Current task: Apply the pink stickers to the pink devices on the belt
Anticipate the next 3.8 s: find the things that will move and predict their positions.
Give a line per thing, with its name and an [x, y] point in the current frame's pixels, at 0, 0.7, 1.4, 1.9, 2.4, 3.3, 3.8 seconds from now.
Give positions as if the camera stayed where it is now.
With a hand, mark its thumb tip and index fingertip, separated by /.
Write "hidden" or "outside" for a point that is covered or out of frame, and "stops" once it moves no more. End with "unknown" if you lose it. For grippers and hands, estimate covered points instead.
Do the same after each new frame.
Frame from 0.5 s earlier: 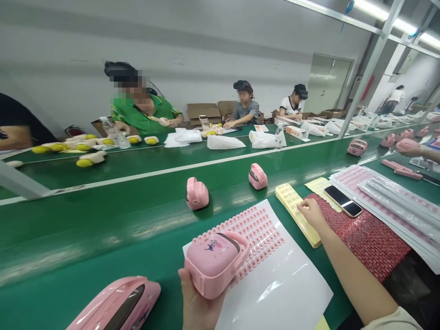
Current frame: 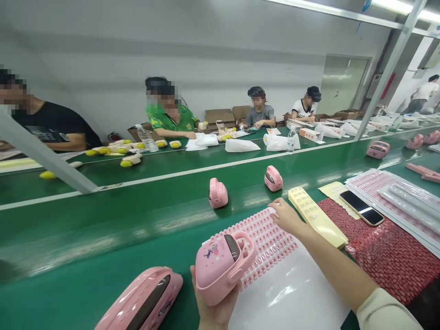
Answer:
pink handled speaker: [221, 267] [217, 258] [219, 259] [219, 261] [214, 261] [221, 260] [219, 260]
left hand: [198, 268]/[218, 250] [194, 274]/[217, 240] [200, 271]/[220, 240] [199, 274]/[223, 241] [194, 277]/[212, 251] [203, 267]/[223, 242] [208, 263]/[221, 249]
right hand: [276, 211]/[271, 206] [230, 248]/[237, 247] [229, 252]/[235, 254] [226, 265]/[230, 228] [266, 211]/[260, 205] [237, 259]/[221, 253] [236, 253]/[223, 252]

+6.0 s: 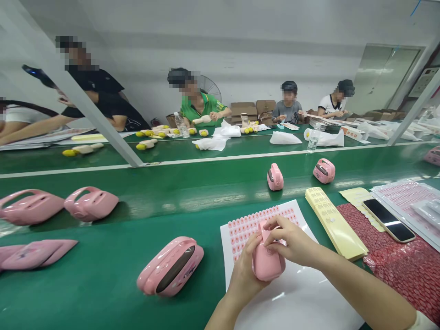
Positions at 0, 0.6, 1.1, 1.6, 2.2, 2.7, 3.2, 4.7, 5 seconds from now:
pink handled speaker: [267, 255] [273, 261] [262, 225] [256, 175] [282, 175] stops
pink handled speaker: [275, 177] [275, 177] [275, 177] [275, 177] [281, 210] [268, 228] [254, 247] [256, 250] [250, 248]
left hand: [273, 271]/[260, 238] [274, 280]/[266, 244] [261, 251]/[245, 229] [268, 260]/[271, 248] [256, 258]/[257, 233] unknown
right hand: [270, 248]/[266, 253] [263, 249]/[260, 211] [267, 206]/[271, 206] [262, 171]/[265, 172] [294, 191]/[290, 192] [332, 218]/[328, 220] [329, 218]/[329, 222] [266, 253]/[266, 256] [335, 201]/[338, 209]

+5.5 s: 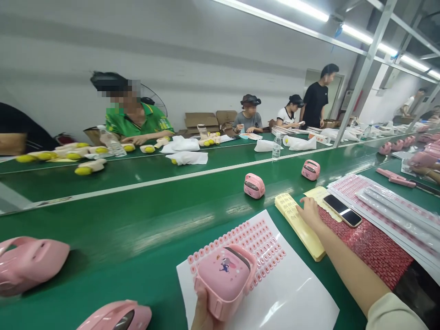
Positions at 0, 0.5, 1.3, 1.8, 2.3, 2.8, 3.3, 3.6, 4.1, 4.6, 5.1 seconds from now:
pink handled speaker: [254, 186] [255, 185] [259, 220] [270, 255] [276, 286] [272, 292] [270, 289] [270, 290] [269, 293] [262, 300] [245, 183]
pink handled speaker: [225, 280] [242, 279] [236, 281] [205, 280] [202, 279] [197, 280] [198, 281] [199, 281] [199, 279] [202, 275] [217, 270]
left hand: [197, 285]/[210, 261] [219, 276]/[241, 263] [205, 277]/[228, 262] [162, 304]/[184, 265] [158, 296]/[188, 256] [152, 297]/[185, 257] [157, 301]/[191, 256] [156, 298]/[190, 256] [153, 298]/[187, 259] [163, 297]/[180, 259] [189, 279]/[198, 253]
right hand: [296, 205]/[295, 202] [261, 178]/[259, 178] [256, 192]/[257, 194] [261, 232]/[261, 231] [281, 255]/[269, 243] [283, 312]/[275, 282] [281, 314]/[270, 295] [283, 314]/[272, 294] [283, 314]/[272, 293] [270, 243]/[269, 247] [254, 176]/[256, 176]

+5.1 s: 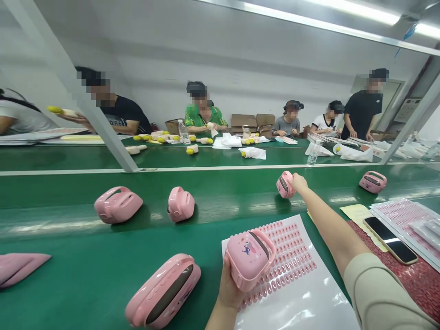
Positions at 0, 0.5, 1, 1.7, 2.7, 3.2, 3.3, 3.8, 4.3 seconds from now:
pink handled speaker: [286, 184] [313, 189] stops
pink handled speaker: [250, 258] [235, 254] [233, 255] [236, 259] [254, 256] [271, 270] [270, 270] [272, 271] [275, 274]
left hand: [227, 257]/[236, 237] [209, 259]/[225, 242] [210, 264]/[230, 237] [217, 266]/[238, 239] [258, 272]/[234, 239] [275, 291]/[255, 248] [275, 291]/[255, 249] [277, 292]/[256, 249] [275, 297]/[258, 254]
right hand: [289, 180]/[291, 180] [279, 217]/[277, 213] [255, 244]/[259, 249] [250, 254]/[251, 260] [276, 219]/[275, 223] [266, 260]/[270, 263] [266, 260]/[270, 263] [273, 276]/[265, 244] [272, 253]/[264, 233]

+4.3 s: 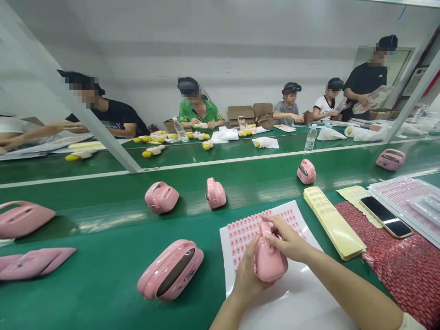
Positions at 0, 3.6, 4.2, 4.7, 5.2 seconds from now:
pink handled speaker: [269, 254] [281, 177] stops
pink handled speaker: [215, 192] [250, 246] [250, 246] [245, 252] [241, 252]
left hand: [274, 274]/[255, 238] [216, 246]/[232, 234] [226, 244]/[236, 231] [239, 242]/[237, 229] unknown
right hand: [266, 235]/[258, 218] [333, 208]/[332, 212] [332, 204]/[332, 207] [254, 247]/[259, 247] [257, 244]/[261, 247]

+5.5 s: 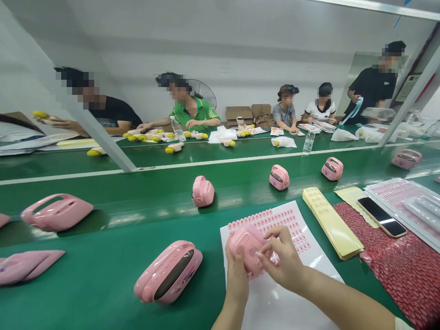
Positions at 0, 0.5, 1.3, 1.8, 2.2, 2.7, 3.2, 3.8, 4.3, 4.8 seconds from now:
pink handled speaker: [247, 250] [237, 245] [227, 243] [230, 243] [231, 244] [231, 242] [235, 244] [250, 242] [263, 250] [264, 251]
left hand: [236, 241]/[235, 231] [213, 251]/[223, 232] [208, 248]/[225, 230] [215, 249]/[226, 230] [217, 248]/[232, 230] [218, 249]/[231, 230] [222, 248]/[235, 231] [258, 259]/[234, 230] [267, 269]/[252, 238] [267, 269]/[256, 238]
right hand: [261, 250]/[262, 253] [328, 208]/[328, 212] [266, 211]/[265, 213] [240, 239]/[242, 241] [243, 238]/[242, 241] [239, 238]/[245, 212] [262, 209]/[256, 207] [266, 208]/[267, 210] [260, 241]/[264, 243] [267, 241]/[268, 245]

